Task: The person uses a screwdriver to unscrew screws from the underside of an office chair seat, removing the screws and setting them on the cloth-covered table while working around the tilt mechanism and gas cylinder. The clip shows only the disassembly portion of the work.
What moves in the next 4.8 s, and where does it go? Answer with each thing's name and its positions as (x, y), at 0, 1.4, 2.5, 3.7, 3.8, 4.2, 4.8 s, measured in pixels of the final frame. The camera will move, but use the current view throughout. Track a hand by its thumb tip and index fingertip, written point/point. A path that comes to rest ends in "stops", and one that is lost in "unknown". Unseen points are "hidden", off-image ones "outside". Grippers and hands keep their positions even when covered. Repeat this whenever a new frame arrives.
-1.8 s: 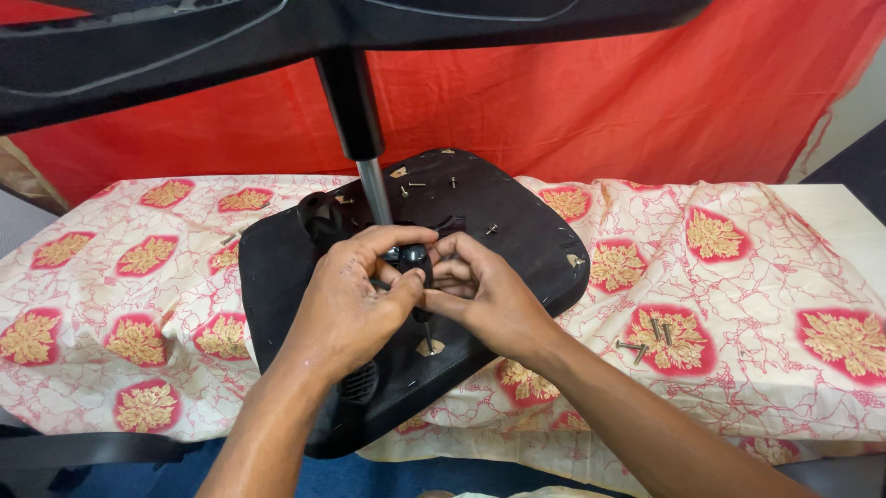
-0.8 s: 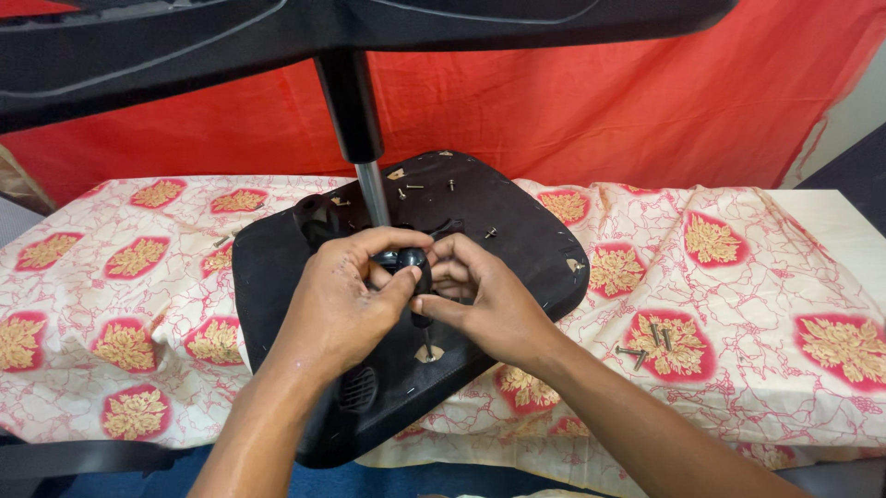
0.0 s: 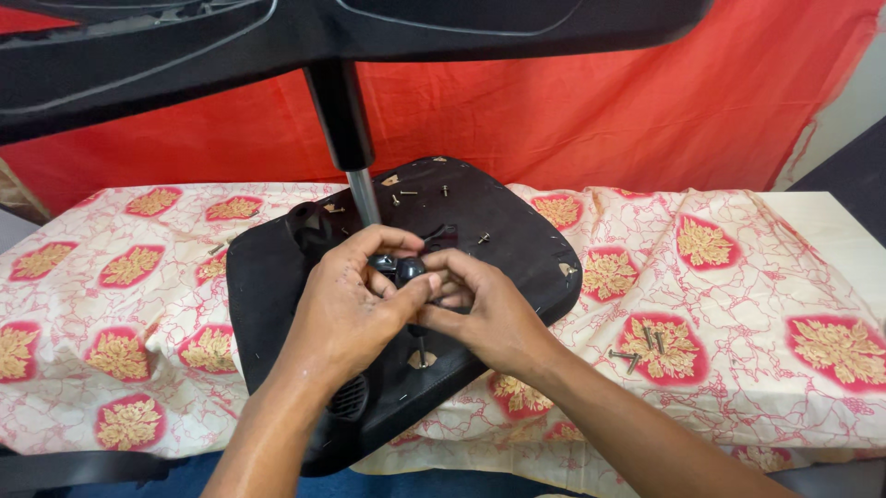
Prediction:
left hand: (426, 285)/(419, 256) (433, 284)/(418, 261) (418, 293)/(410, 264) (408, 277)/(411, 253) (415, 283)/(403, 268) (403, 276)/(404, 254) (415, 276)/(389, 261)
right hand: (412, 311)/(413, 274) (407, 322)/(410, 281) (405, 313)/(409, 282) (405, 319)/(402, 282) (401, 324)/(398, 288) (398, 315)/(397, 280) (397, 323)/(392, 285)

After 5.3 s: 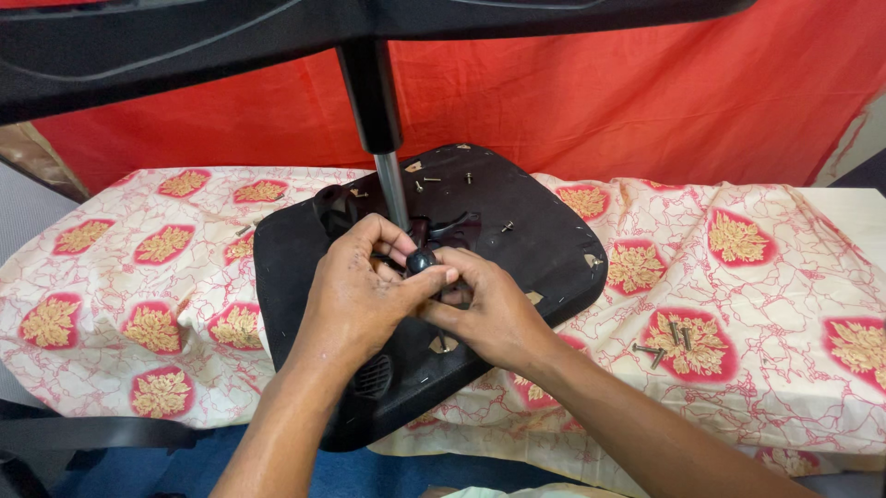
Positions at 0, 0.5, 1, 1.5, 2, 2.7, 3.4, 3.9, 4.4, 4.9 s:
left hand: (449, 269)/(414, 254) (448, 268)/(422, 251) (442, 262)/(415, 252) (442, 264)/(418, 249) (435, 265)/(416, 242) (422, 274)/(431, 242) (454, 271)/(439, 254) (453, 261)/(433, 236) (433, 277)/(431, 250) (437, 284)/(427, 259)
right hand: (415, 312)/(414, 284) (418, 314)/(414, 283) (419, 314)/(413, 280) (413, 310)/(416, 284) (418, 312)/(420, 286) (423, 296)/(420, 264) (432, 301)/(435, 266) (432, 284)/(441, 244) (423, 290)/(433, 250) (418, 302)/(433, 265)

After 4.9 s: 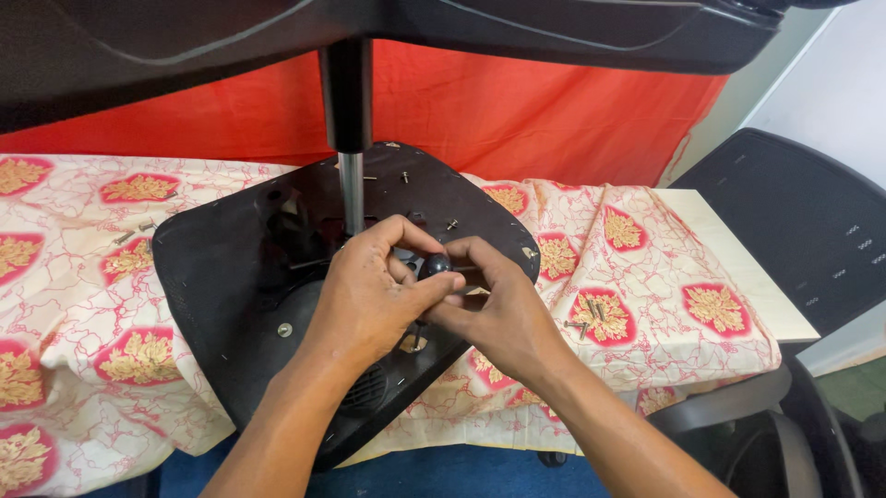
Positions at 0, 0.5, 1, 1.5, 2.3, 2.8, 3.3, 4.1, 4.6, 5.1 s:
black-handled screwdriver: (431, 292) (423, 298) (415, 303) (421, 290) (432, 291) (429, 288) (443, 282) (428, 282) stops
left hand: (456, 282)/(436, 258) (441, 298)/(424, 269) (433, 299)/(407, 278) (425, 285)/(409, 264) (438, 273)/(420, 257) (438, 279)/(412, 265) (455, 266)/(426, 262) (437, 268)/(420, 258) (434, 271)/(424, 253) (435, 256)/(411, 246)
right hand: (430, 302)/(436, 264) (423, 313)/(429, 266) (415, 324)/(409, 279) (411, 308)/(401, 261) (443, 288)/(415, 254) (444, 304)/(418, 270) (451, 299)/(427, 272) (440, 303)/(422, 269) (435, 300)/(418, 267) (433, 296)/(418, 264)

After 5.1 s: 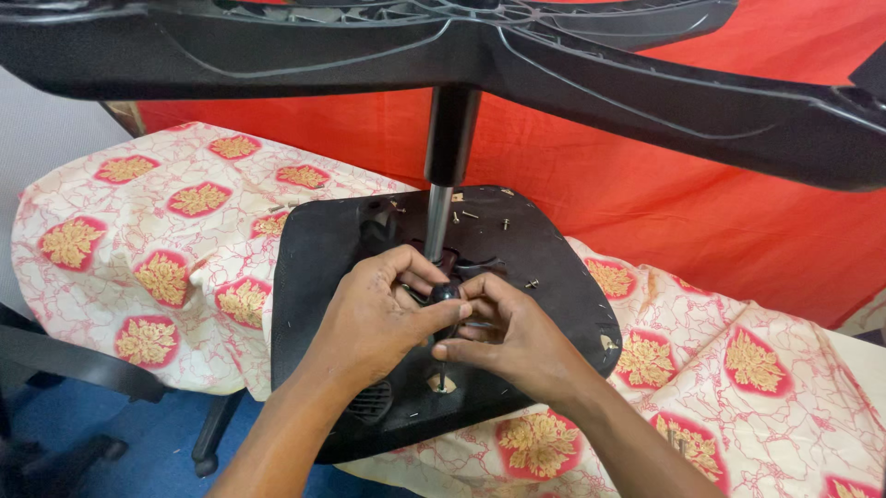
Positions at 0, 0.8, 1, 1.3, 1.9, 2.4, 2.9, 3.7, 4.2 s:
black-handled screwdriver: (444, 325) (445, 328) (446, 326) (446, 321) (453, 325) (444, 326) (444, 326) (475, 312) (500, 318)
left hand: (460, 306)/(444, 289) (453, 310)/(458, 291) (465, 308)/(433, 293) (447, 306)/(455, 279) (465, 313)/(451, 289) (472, 314)/(441, 292) (465, 317)/(454, 291) (438, 396)/(433, 374) (449, 378)/(437, 352)
right hand: (447, 344)/(447, 308) (457, 336)/(443, 305) (447, 341)/(445, 306) (450, 337)/(444, 293) (446, 343)/(452, 300) (449, 344)/(446, 302) (447, 340)/(438, 307) (481, 323)/(470, 290) (507, 333)/(492, 296)

